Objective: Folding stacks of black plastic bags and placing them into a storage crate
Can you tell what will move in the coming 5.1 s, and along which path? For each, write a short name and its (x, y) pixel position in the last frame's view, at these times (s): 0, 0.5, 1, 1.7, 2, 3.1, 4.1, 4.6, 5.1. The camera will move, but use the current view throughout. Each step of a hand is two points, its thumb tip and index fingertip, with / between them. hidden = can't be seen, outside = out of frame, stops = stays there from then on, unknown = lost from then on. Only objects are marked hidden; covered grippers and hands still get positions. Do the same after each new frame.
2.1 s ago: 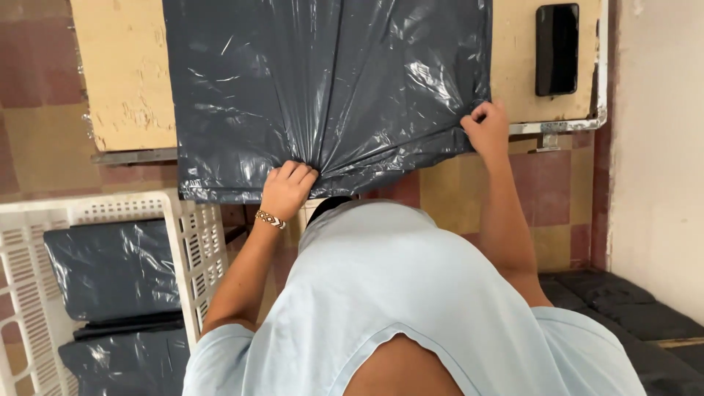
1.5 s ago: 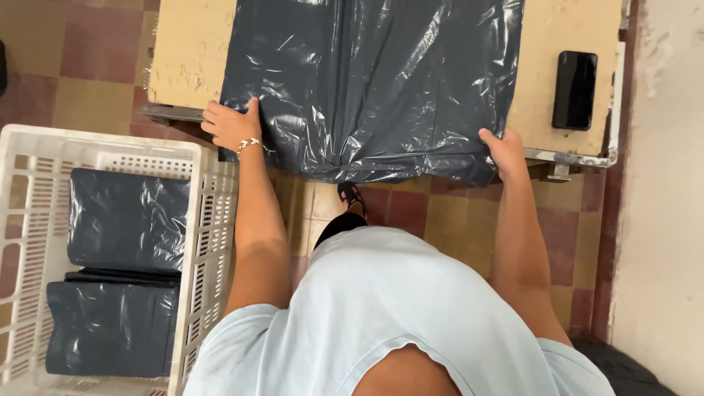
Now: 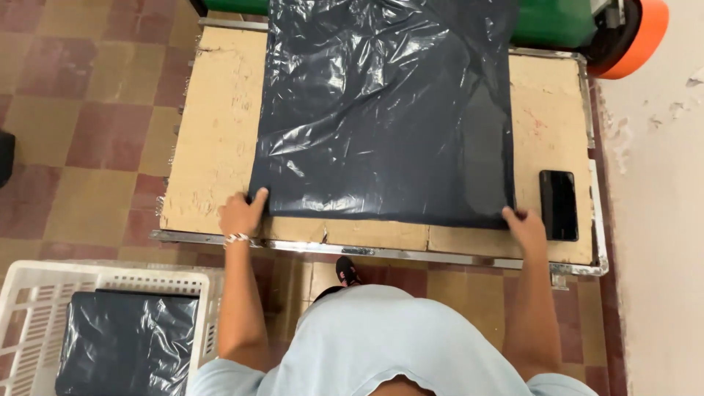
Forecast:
stack of black plastic bags: (387, 110) (386, 117) (378, 121) (377, 124) (376, 110) (382, 106) (382, 130) (390, 136) (383, 116)
left hand: (266, 189)/(247, 197) (257, 178)/(253, 183) (350, 226)/(346, 192) (343, 151)/(335, 123) (319, 105)/(304, 81) (380, 71)/(376, 57) (236, 83)/(234, 80) (322, 79)/(312, 57) (261, 51)/(260, 45)
right hand: (500, 208)/(519, 208) (515, 192)/(521, 199) (397, 222)/(403, 192) (425, 152)/(449, 129) (442, 120)/(455, 99) (485, 31)/(502, 40) (520, 76)/(513, 78) (445, 87)/(457, 65) (518, 73)/(536, 64)

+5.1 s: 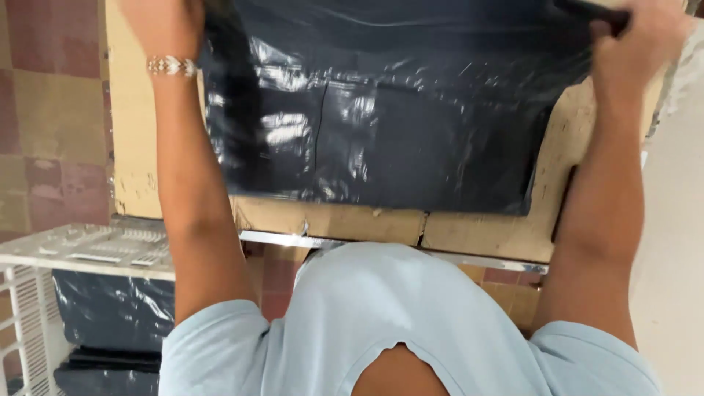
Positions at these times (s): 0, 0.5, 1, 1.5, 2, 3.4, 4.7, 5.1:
stack of black plastic bags: (385, 99) (376, 146) (381, 150) (387, 149) (387, 149) (463, 156) (107, 335) (126, 317)
left hand: outside (248, 207)/(242, 186) (306, 180)/(282, 145) (339, 137)/(318, 90) (274, 195)/(285, 187) (452, 122)/(441, 96) (56, 371)/(50, 377) (101, 341)/(89, 358)
right hand: (596, 27)/(629, 24) (505, 214)/(511, 203) (430, 174)/(456, 144) (415, 130)/(443, 96) (331, 215)/(331, 176) (463, 248)/(459, 235) (115, 314)/(81, 308) (140, 291)/(111, 277)

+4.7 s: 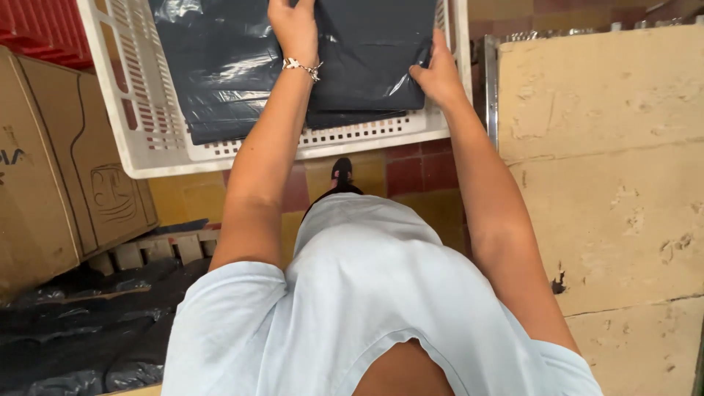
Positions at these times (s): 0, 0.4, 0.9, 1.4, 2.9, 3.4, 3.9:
stack of black plastic bags: (368, 49) (347, 50) (348, 17) (356, 25) stops
left hand: outside (313, 21)/(280, 3) (393, 43)/outside (394, 8)/outside (612, 197)/(608, 195) (594, 198)/(589, 194) (625, 205)/(621, 202)
right hand: (412, 63)/(419, 26) (399, 70)/(409, 34) (396, 76)/(411, 44) (564, 219)/(589, 212) (585, 324)/(606, 337) (591, 317)/(603, 334) (581, 316)/(594, 328)

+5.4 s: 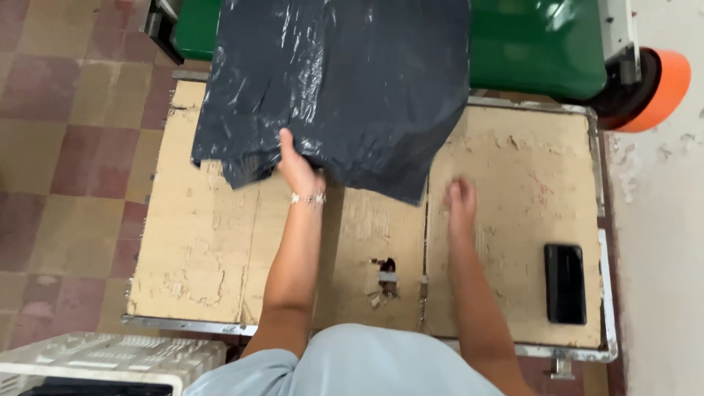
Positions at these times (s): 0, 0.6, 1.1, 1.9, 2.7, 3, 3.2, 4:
stack of black plastic bags: (336, 88) (323, 191) (334, 325) (366, 144) (362, 194) stops
left hand: (288, 121)/(298, 129) (189, 299)/(205, 293) (207, 201)/(205, 196) (230, 194)/(195, 191) (216, 296)/(204, 298) (350, 298)/(345, 264) (305, 280)/(286, 247) (350, 207)/(342, 178)
right hand: (454, 185)/(462, 177) (449, 235)/(443, 206) outside/(570, 395) (489, 217)/(511, 210) (500, 295)/(511, 297) (357, 301)/(364, 269) (431, 271)/(450, 245) (422, 118)/(440, 127)

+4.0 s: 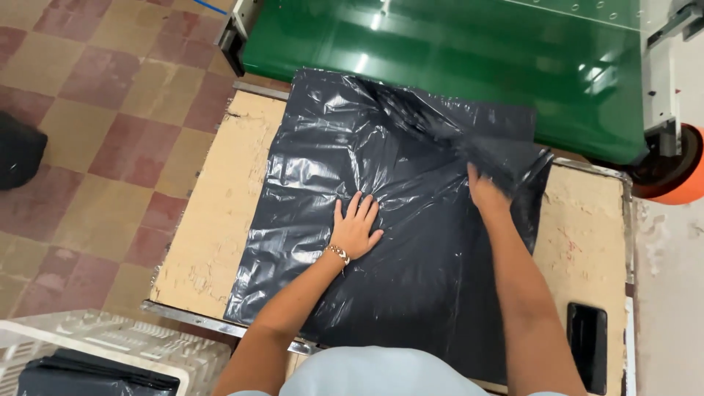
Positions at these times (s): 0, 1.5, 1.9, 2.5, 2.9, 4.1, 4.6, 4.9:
stack of black plastic bags: (391, 225) (391, 211) (387, 241) (389, 250) (392, 250) (385, 271) (385, 275) (388, 268)
left hand: (381, 233)/(377, 203) (364, 139)/(373, 146) (265, 134)/(303, 146) (308, 146)/(297, 131) (364, 188)/(353, 154) (247, 302)/(253, 294) (383, 283)/(381, 251) (353, 265)/(335, 225)
right hand: (463, 158)/(477, 170) (510, 145)/(518, 146) (505, 234)/(504, 240) (505, 220)/(488, 211) (429, 204)/(446, 177) (516, 338)/(511, 336) (367, 272)/(380, 244) (416, 264)/(438, 236)

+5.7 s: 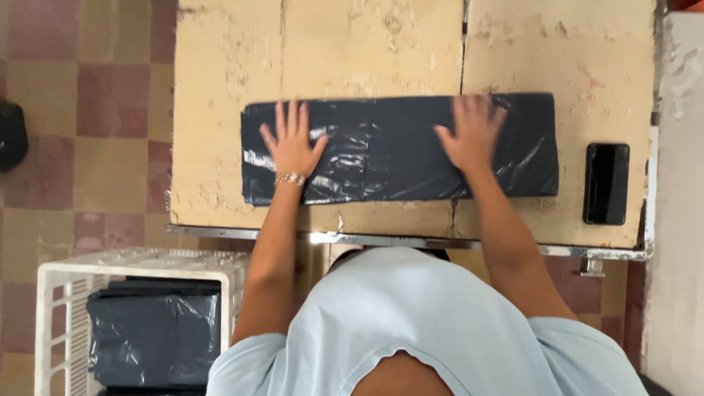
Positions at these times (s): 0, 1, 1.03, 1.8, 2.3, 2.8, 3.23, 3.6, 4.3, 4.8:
stack of black plastic bags: (398, 148) (398, 160) (396, 159) (448, 164) (452, 163) (468, 156) (477, 145) (472, 156) (409, 200) (146, 382)
left hand: (327, 138)/(305, 105) (347, 223)/(340, 219) (353, 226)/(345, 220) (387, 139)/(386, 136) (398, 137)/(390, 137) (401, 139)/(386, 142) (411, 129)/(394, 127) (475, 114)/(462, 80) (382, 227)/(362, 211) outside
right hand: (438, 129)/(456, 95) (356, 228)/(353, 186) (357, 228)/(358, 195) (442, 196)/(452, 187) (436, 223)/(427, 211) (513, 174)/(548, 174) (412, 212)/(422, 171) (489, 179)/(509, 151) (437, 142)/(463, 102) (221, 329)/(194, 316)

